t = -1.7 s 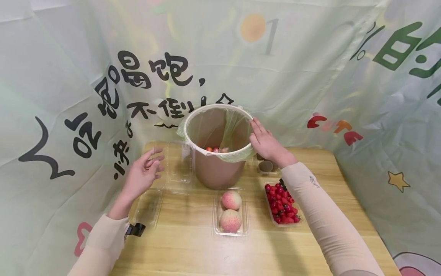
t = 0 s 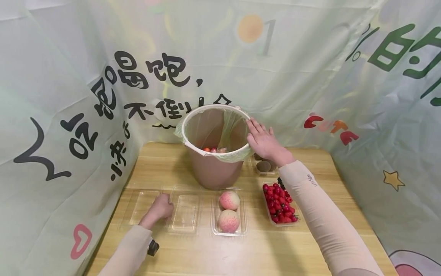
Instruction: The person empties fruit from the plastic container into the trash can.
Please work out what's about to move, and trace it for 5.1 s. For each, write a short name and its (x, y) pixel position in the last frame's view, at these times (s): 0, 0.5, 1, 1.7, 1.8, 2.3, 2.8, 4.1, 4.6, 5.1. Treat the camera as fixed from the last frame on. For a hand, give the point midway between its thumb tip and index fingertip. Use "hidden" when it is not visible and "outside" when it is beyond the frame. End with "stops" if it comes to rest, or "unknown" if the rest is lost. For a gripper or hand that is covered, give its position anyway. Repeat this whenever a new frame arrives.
clear plastic container: (229, 212) (229, 212) (229, 212) (229, 212) (229, 212) (229, 213) (229, 213) (230, 200) (227, 187) (222, 161)
pink and yellow peach: (229, 201) (229, 201) (229, 201) (229, 201) (229, 201) (230, 200) (229, 201) (233, 186) (230, 170) (222, 148)
pink and yellow peach: (229, 221) (229, 221) (229, 221) (229, 221) (229, 221) (229, 221) (229, 221) (228, 211) (225, 197) (220, 174)
left hand: (173, 207) (171, 203) (188, 189) (217, 203) (217, 204) (219, 206) (219, 207) (216, 189) (211, 175) (207, 157)

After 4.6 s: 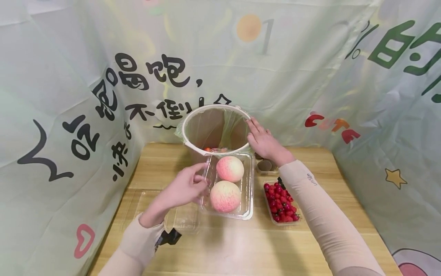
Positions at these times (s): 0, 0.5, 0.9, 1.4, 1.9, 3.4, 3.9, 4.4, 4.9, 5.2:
clear plastic container: (227, 186) (222, 160) (219, 145) (218, 130) (217, 115) (208, 105) (208, 107) (203, 104) stops
pink and yellow peach: (229, 169) (222, 148) (218, 134) (213, 115) (213, 104) (210, 98) (213, 99) (234, 125) hidden hidden
pink and yellow peach: (225, 196) (219, 173) (218, 156) (216, 136) (216, 126) (209, 118) (208, 119) (214, 126) hidden hidden
left hand: (211, 174) (207, 157) (204, 141) (201, 124) (202, 112) (195, 105) (193, 106) (187, 106) stops

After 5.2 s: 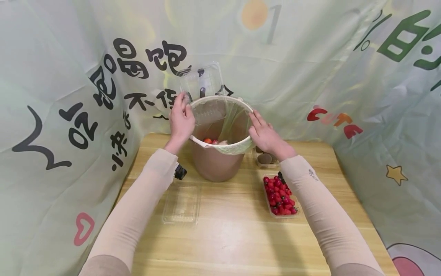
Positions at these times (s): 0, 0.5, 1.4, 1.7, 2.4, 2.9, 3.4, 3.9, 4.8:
clear plastic container: (204, 94) (205, 96) (219, 116) (221, 121) (228, 153) (230, 167) (233, 178) (235, 185) (234, 195)
left hand: (189, 97) (192, 99) (205, 118) (206, 124) (213, 151) (216, 164) (217, 174) (221, 183) (222, 193)

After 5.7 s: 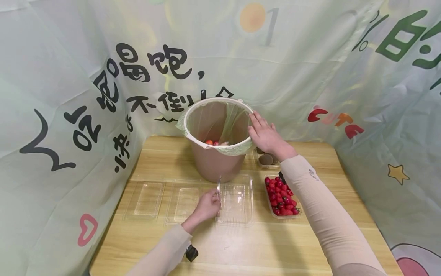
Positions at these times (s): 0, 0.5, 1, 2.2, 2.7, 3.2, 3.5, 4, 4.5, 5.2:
clear plastic container: (267, 159) (267, 159) (267, 159) (267, 159) (267, 159) (267, 159) (267, 159) (267, 159) (264, 153) (270, 148)
brown kiwi: hidden hidden hidden (263, 147) (263, 147) (263, 147) (263, 147) (263, 147) (263, 146) (269, 139)
brown kiwi: (266, 159) (266, 159) (266, 159) (266, 159) (266, 159) (266, 159) (266, 159) (266, 159) (263, 158) (269, 150)
left hand: (223, 197) (221, 199) (221, 201) (193, 163) (182, 117) (193, 112) stops

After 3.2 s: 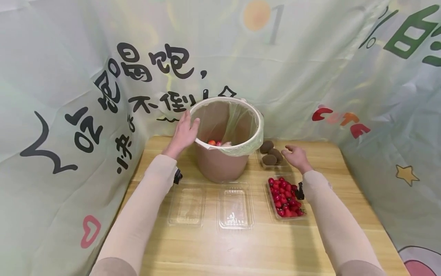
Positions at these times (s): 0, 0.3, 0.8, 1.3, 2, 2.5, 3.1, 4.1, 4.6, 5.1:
clear plastic container: (271, 156) (271, 156) (271, 156) (270, 155) (276, 149) (278, 138) (283, 120) (262, 98) (254, 104) (250, 98)
brown kiwi: (267, 146) (267, 146) (267, 146) (266, 146) (273, 139) (274, 127) (280, 108) (255, 89) (244, 98) (242, 99)
brown kiwi: (269, 159) (269, 159) (269, 159) (267, 159) (273, 151) (275, 142) (281, 123) (257, 110) (250, 116) (250, 116)
brown kiwi: (276, 155) (276, 155) (276, 155) (275, 156) (282, 149) (284, 138) (291, 121) (268, 102) (262, 104) (261, 103)
right hand: (289, 148) (289, 152) (288, 160) (287, 160) (295, 154) (298, 142) (305, 126) (284, 106) (279, 101) (275, 99)

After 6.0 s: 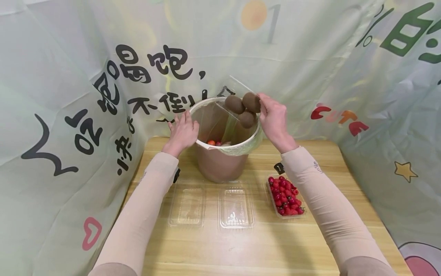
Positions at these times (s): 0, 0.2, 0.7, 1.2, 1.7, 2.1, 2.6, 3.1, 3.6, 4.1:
clear plastic container: (241, 103) (242, 101) (241, 100) (242, 100) (241, 101) (241, 99) (242, 93) (241, 91) (243, 91) (251, 92)
brown kiwi: (252, 103) (252, 102) (252, 102) (252, 104) (253, 103) (250, 106) (246, 113) hidden hidden hidden
right hand: (263, 97) (264, 96) (264, 95) (264, 96) (263, 95) (265, 95) (265, 94) (264, 92) (266, 92) (273, 94)

